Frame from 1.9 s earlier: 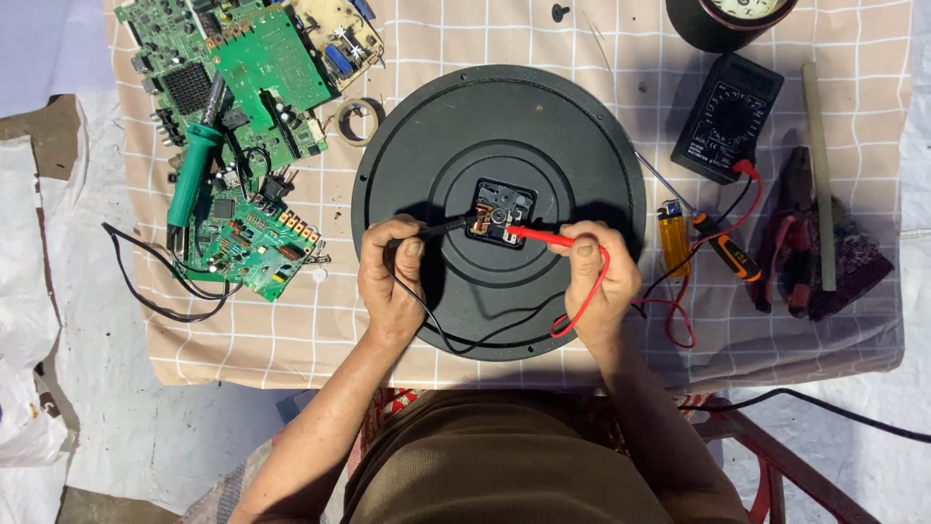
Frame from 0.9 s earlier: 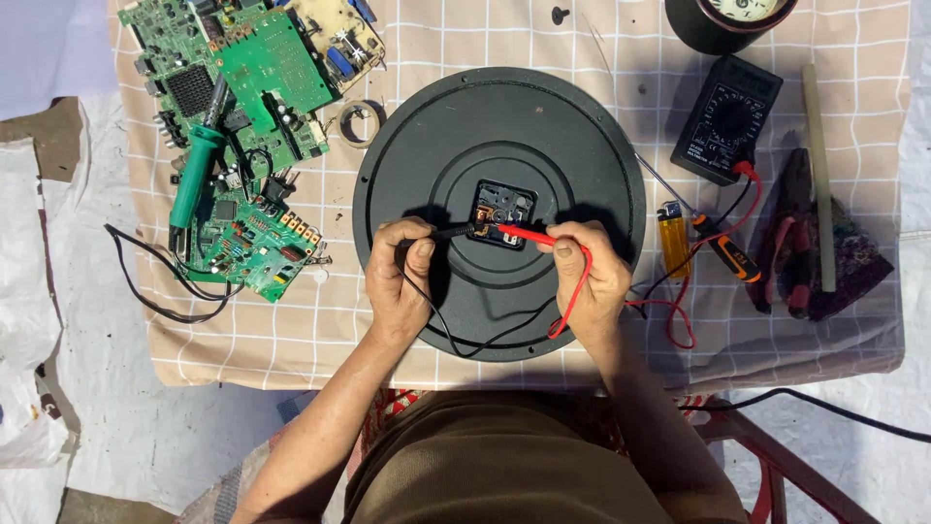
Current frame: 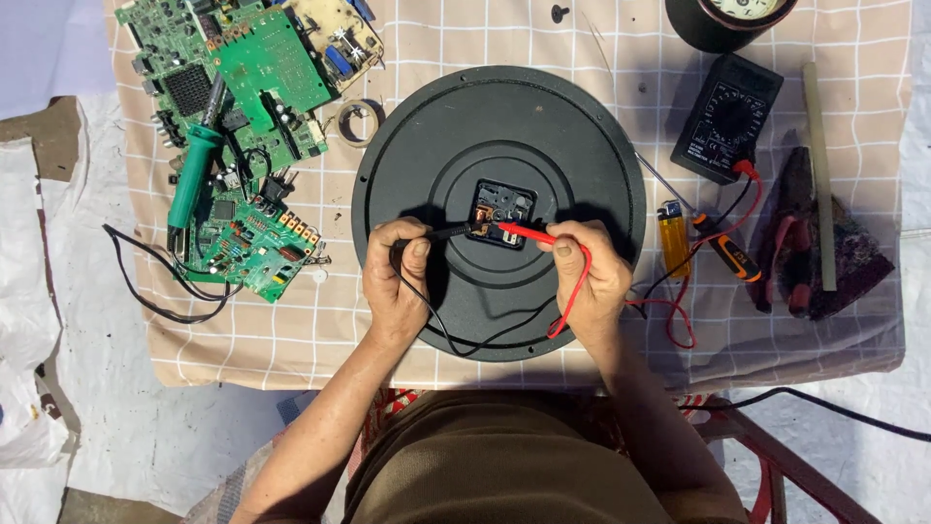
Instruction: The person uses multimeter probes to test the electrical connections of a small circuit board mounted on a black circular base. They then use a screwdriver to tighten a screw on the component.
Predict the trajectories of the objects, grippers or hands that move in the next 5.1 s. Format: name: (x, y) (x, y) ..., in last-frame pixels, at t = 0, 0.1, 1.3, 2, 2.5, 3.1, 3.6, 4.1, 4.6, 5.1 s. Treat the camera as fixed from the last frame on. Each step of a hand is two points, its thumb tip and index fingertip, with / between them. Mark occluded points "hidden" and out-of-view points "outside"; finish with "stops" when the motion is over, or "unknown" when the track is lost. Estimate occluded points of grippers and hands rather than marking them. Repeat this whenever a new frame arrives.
red multimeter probe: (534, 234) (534, 234) (530, 234) (534, 239) (539, 238) (541, 241) (534, 246) (543, 242) (548, 239) (552, 229)
left hand: (420, 238)/(418, 231) (420, 238)/(418, 231) (422, 237)/(420, 230) (425, 237)/(423, 229) (425, 237)/(423, 230) (421, 238)/(419, 230) (421, 238)/(419, 231) (421, 238)/(420, 231) (432, 240)/(432, 234) (439, 241)/(436, 232)
right hand: (560, 237)/(548, 231) (559, 237)/(547, 231) (554, 239)/(545, 234) (559, 238)/(547, 236) (568, 237)/(554, 233) (571, 235)/(556, 235) (560, 242)/(547, 241) (580, 236)/(562, 236) (585, 233)/(569, 233) (585, 230)/(572, 226)

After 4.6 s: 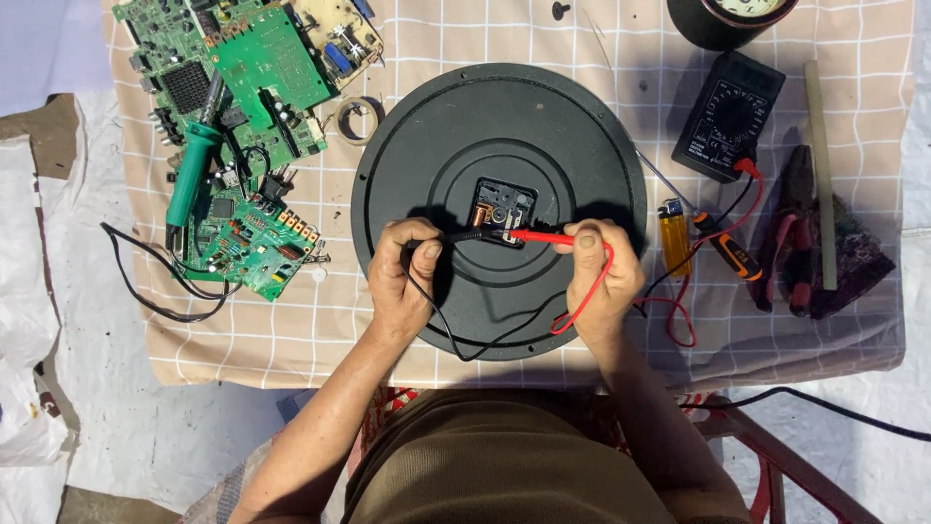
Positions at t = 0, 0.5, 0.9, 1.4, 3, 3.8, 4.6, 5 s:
right hand: (586, 231)/(570, 231) (586, 228)/(573, 224) (579, 227)/(567, 223) (575, 231)/(562, 224) (571, 227)/(562, 223) stops

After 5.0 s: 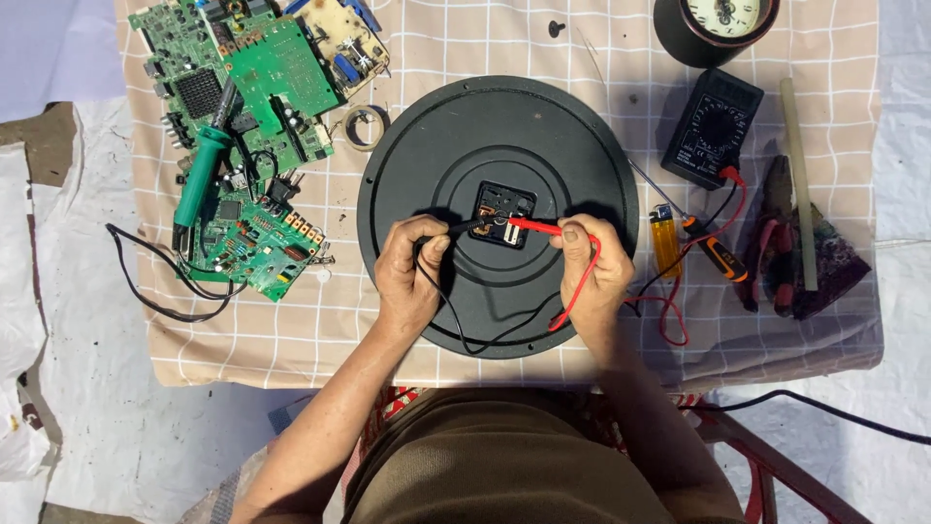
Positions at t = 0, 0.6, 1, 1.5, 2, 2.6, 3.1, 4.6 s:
red multimeter probe: (544, 227) (545, 225) (579, 246) (586, 315) (686, 306) (733, 301) (727, 300) hidden
black multimeter probe: (457, 230) (462, 229) (469, 240) (617, 268) (726, 299) (762, 319) (765, 317) hidden
left hand: (441, 234)/(441, 228) (444, 236)/(445, 228) (464, 273)/(460, 260) (630, 324)/(647, 296) (738, 284)/(772, 275) (735, 126)/(700, 110) (740, 120)/(705, 127) (612, 444)/(627, 416)
right hand: (568, 223)/(560, 221) (574, 225)/(565, 222) (629, 269)/(625, 256) (631, 338)/(610, 303) (747, 335)/(722, 330) (832, 336)/(803, 317) (825, 333)/(794, 314) unknown

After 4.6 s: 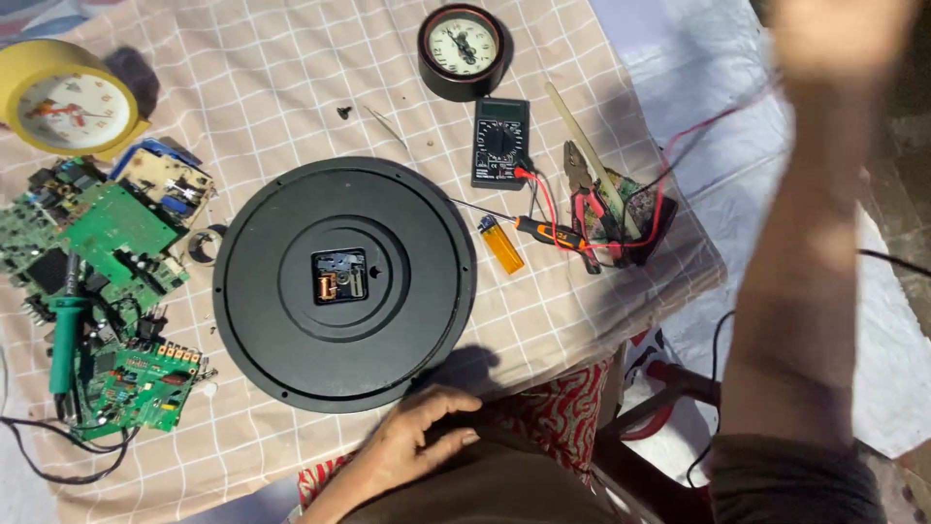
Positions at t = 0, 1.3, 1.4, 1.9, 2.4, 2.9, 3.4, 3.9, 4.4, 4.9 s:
roll of black tape: (208, 246) (208, 246) (208, 246) (208, 246) (208, 246) (192, 253) (145, 261) (166, 266) (172, 264) (207, 266)
left hand: (474, 438)/(479, 407) (245, 396)/(245, 387) (215, 324)/(210, 317) (201, 242)/(184, 239) (173, 254)/(162, 247) (175, 259)/(159, 247) (142, 257)/(120, 242) (141, 269)/(133, 266) (144, 271)/(133, 261) (184, 271)/(169, 267)

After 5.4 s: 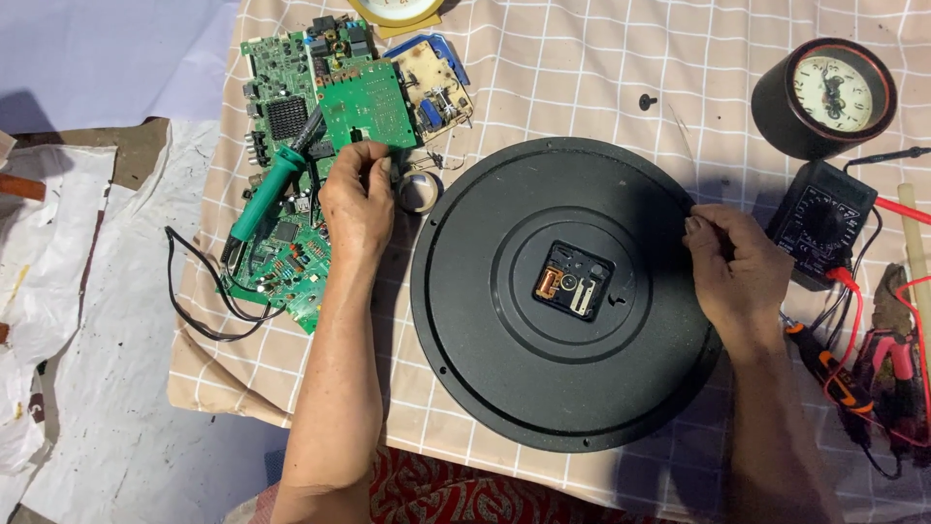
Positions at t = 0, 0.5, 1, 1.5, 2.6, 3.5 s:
left hand: (383, 162)/(386, 154) (499, 196)/(489, 181) (504, 196)/(498, 179) (459, 176)/(455, 175) (428, 161)/(425, 163) (428, 164)/(432, 162)
right hand: (694, 225)/(693, 210) (677, 236)/(681, 225) (678, 234)/(678, 227) (873, 211)/(862, 210) (753, 250)/(744, 261) (752, 228)/(751, 222)

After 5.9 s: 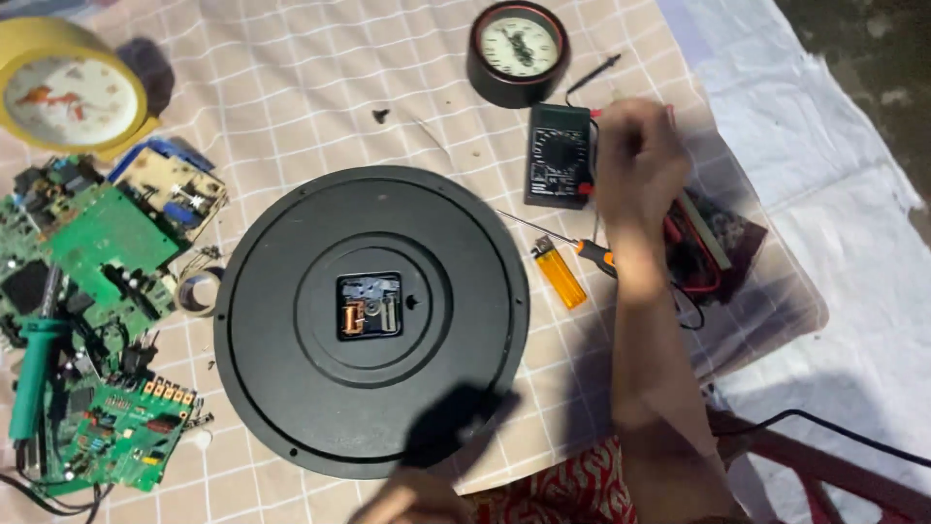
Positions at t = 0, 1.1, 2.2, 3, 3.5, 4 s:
orange and black screwdriver: (599, 258) (599, 258) (599, 258) (599, 258) (594, 265) (522, 171)
left hand: (438, 493)/(471, 503) (577, 228)/(610, 122) (562, 261)/(578, 258) (588, 201)/(570, 210) (588, 244)/(599, 235) (465, 176)/(483, 158)
right hand: (612, 113)/(608, 117) (667, 107)/(662, 108) (656, 106)/(646, 110) (633, 106)/(627, 117) (636, 126)/(630, 125) unknown

